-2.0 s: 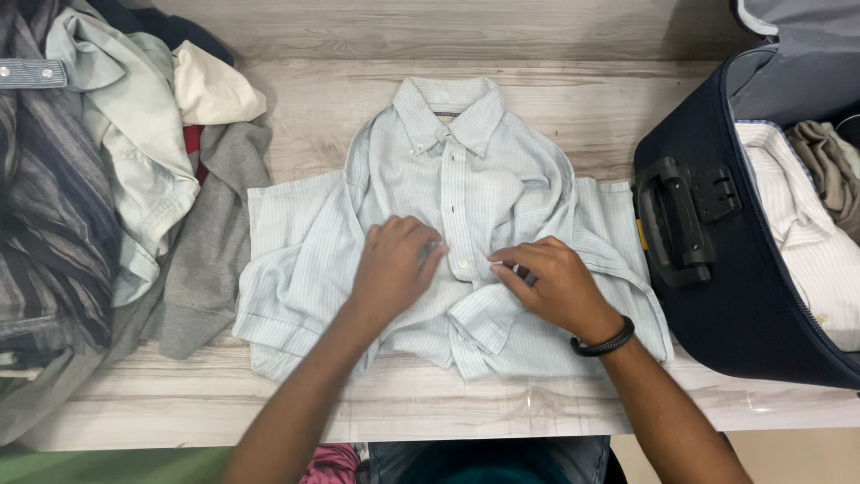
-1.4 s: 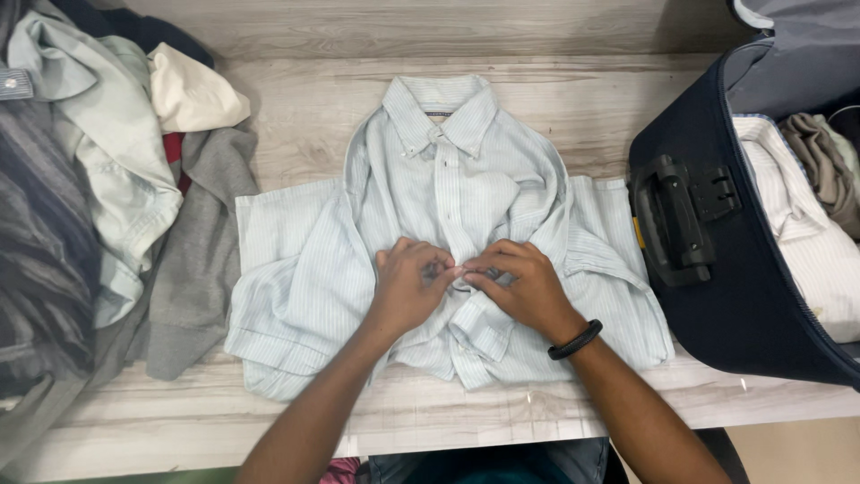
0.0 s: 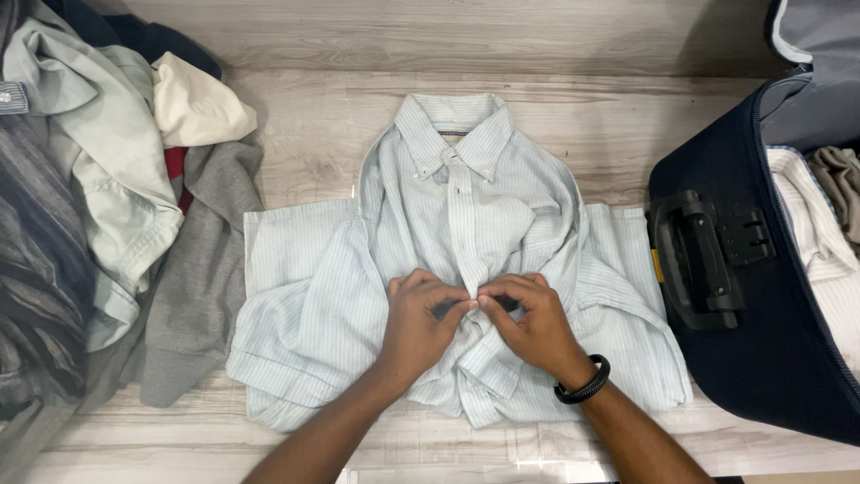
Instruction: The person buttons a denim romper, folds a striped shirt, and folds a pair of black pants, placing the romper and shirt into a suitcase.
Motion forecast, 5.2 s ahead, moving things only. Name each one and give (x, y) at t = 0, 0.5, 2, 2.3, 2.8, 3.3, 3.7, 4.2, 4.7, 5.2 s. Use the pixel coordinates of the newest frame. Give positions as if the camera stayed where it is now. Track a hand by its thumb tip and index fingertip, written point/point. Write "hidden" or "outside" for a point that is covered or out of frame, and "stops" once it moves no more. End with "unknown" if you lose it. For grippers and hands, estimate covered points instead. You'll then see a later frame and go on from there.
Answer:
light blue striped button-up shirt: (465, 262) (465, 262) (480, 286) (482, 287) (481, 287) (478, 222) (480, 216) (481, 219) (476, 215) (476, 213)
left hand: (475, 305)/(469, 301) (483, 322)/(466, 283) (400, 311)/(391, 303) (384, 274)/(381, 263) (490, 372)/(469, 364) (473, 254)/(469, 247) (477, 262)/(476, 249) (484, 269)/(481, 259) stops
right hand: (481, 305)/(478, 296) (477, 310)/(479, 289) (623, 311)/(599, 305) (673, 229)/(656, 197) (498, 366)/(497, 350) (490, 266)/(493, 252) (488, 266)/(491, 256) (488, 265)/(492, 263) (488, 261)/(484, 259) (485, 276)/(494, 232)

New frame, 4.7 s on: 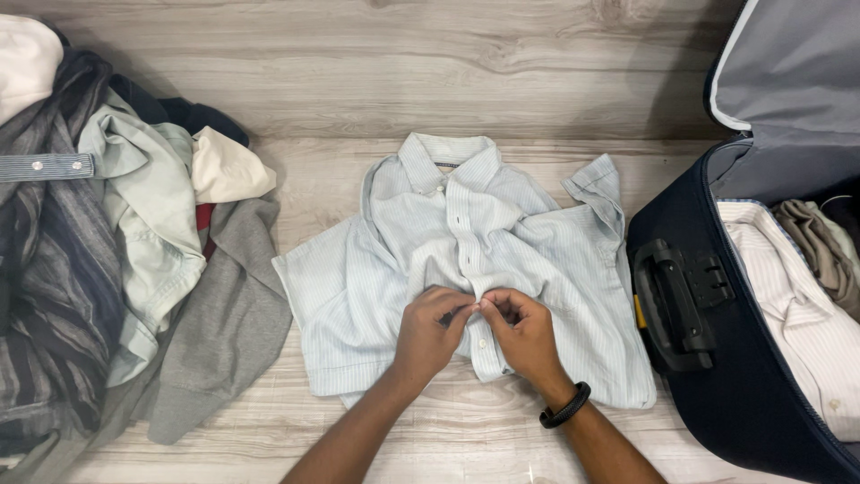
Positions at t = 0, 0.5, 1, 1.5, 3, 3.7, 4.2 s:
light blue striped button-up shirt: (470, 262) (469, 260) (475, 265) (489, 295) (473, 269) stops
left hand: (475, 308)/(474, 301) (472, 312)/(476, 305) (462, 341)/(472, 300) (453, 339)/(457, 321) (467, 315)/(462, 304) (476, 324)/(473, 315) (472, 319)/(470, 310)
right hand: (482, 304)/(479, 303) (479, 317)/(486, 277) (513, 293)/(513, 280) (530, 286)/(539, 266) (476, 315)/(476, 314) (485, 313)/(479, 320) (480, 332)/(471, 303)

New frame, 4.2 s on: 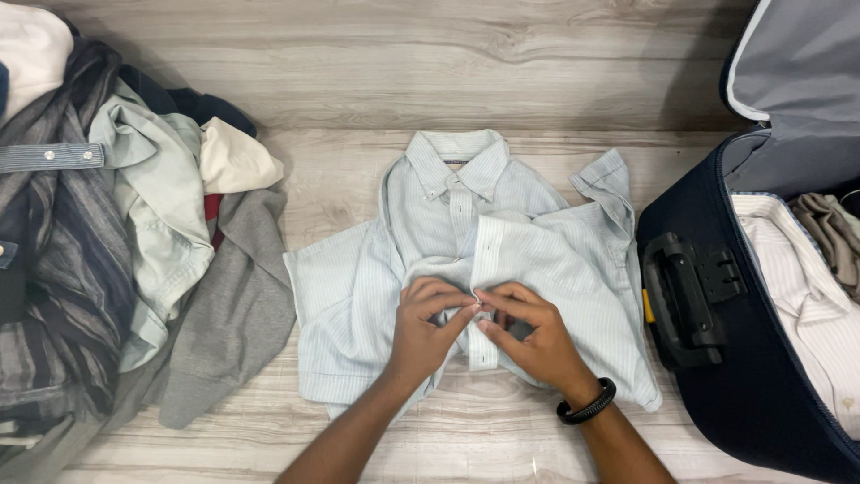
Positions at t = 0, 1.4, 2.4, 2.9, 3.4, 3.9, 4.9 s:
light blue striped button-up shirt: (481, 259) (504, 256) (474, 292) (472, 304) (471, 298) (459, 298) (498, 330)
left hand: (477, 312)/(475, 303) (397, 261)/(401, 256) (462, 374)/(461, 337) (371, 345)/(359, 347) (429, 264)/(423, 261) (260, 246)/(255, 250) (533, 213)/(535, 184)
right hand: (485, 325)/(476, 295) (704, 228)/(705, 224) (505, 358)/(502, 311) (532, 336)/(559, 287) (502, 253)/(526, 210) (503, 247)/(522, 221) (500, 172)/(528, 123)

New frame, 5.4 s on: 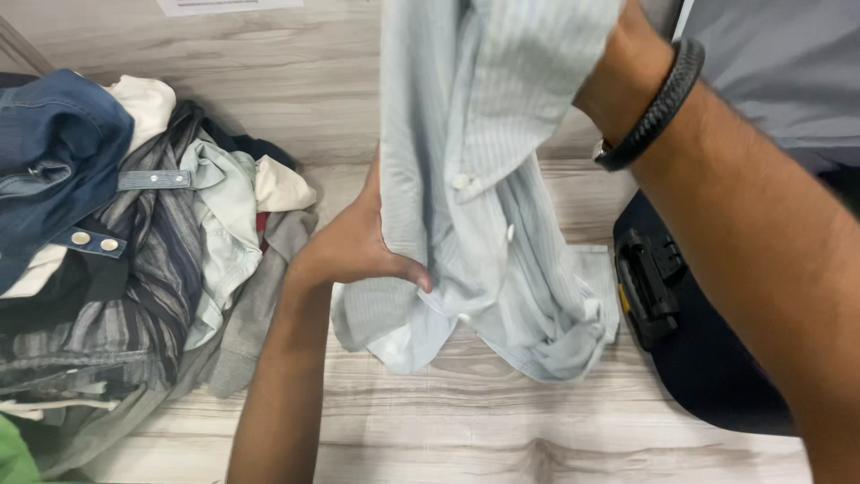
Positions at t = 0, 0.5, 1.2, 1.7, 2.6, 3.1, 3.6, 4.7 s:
light blue striped button-up shirt: (477, 188) (370, 67) (484, 182) (457, 247) (559, 237) (437, 306) hidden (128, 143)
left hand: (428, 284)/(394, 125) (370, 131)/outside (380, 178)/(358, 170) (411, 182)/(388, 164) (542, 333)/(485, 223) (410, 361)/(385, 276) unknown

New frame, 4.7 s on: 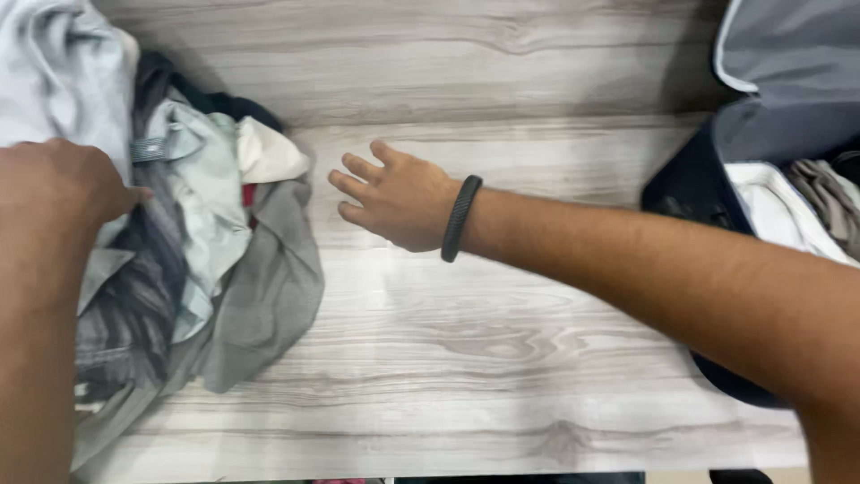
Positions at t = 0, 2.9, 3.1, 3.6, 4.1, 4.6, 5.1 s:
light blue striped button-up shirt: (60, 81) hidden hidden hidden hidden hidden (126, 180)
black pants with white drawstring: hidden (785, 220) (578, 222) (513, 300) (550, 337) (485, 261) (486, 250)
left hand: (149, 200)/(96, 175) (635, 194)/(694, 175) (532, 232)/(556, 224) (465, 334)/(490, 290) (471, 330)/(487, 308) (451, 237)/(426, 206) (511, 285)/(458, 225)
right hand: (379, 222)/(346, 202) (742, 240)/(758, 178) (593, 265)/(574, 227) (565, 337)/(553, 267) (569, 295)/(537, 268) (497, 272)/(500, 230) (501, 285)/(517, 230)

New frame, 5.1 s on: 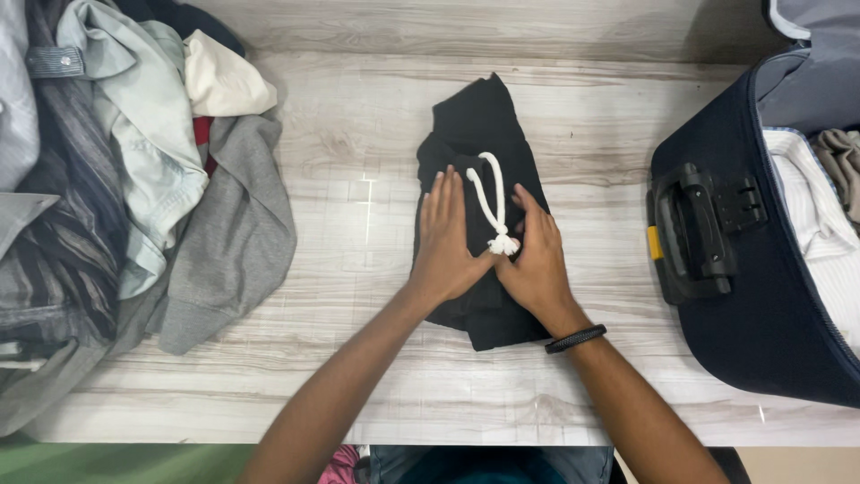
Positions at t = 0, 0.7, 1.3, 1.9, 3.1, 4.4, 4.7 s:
black pants with white drawstring: (486, 208) (508, 217) (460, 231) (477, 243) (406, 246) (422, 231) (415, 233)
left hand: (509, 245)/(454, 176) (448, 230)/(427, 185) (417, 227)/(416, 192) (428, 255)/(416, 206) (375, 229)/(346, 205) (398, 221)/(355, 173) (370, 273)/(341, 184)
right hand: (498, 245)/(520, 185) (460, 277)/(472, 184) (442, 295)/(492, 215) (606, 213)/(603, 184) (431, 291)/(430, 245) (492, 229)/(504, 211) (460, 234)/(473, 197)

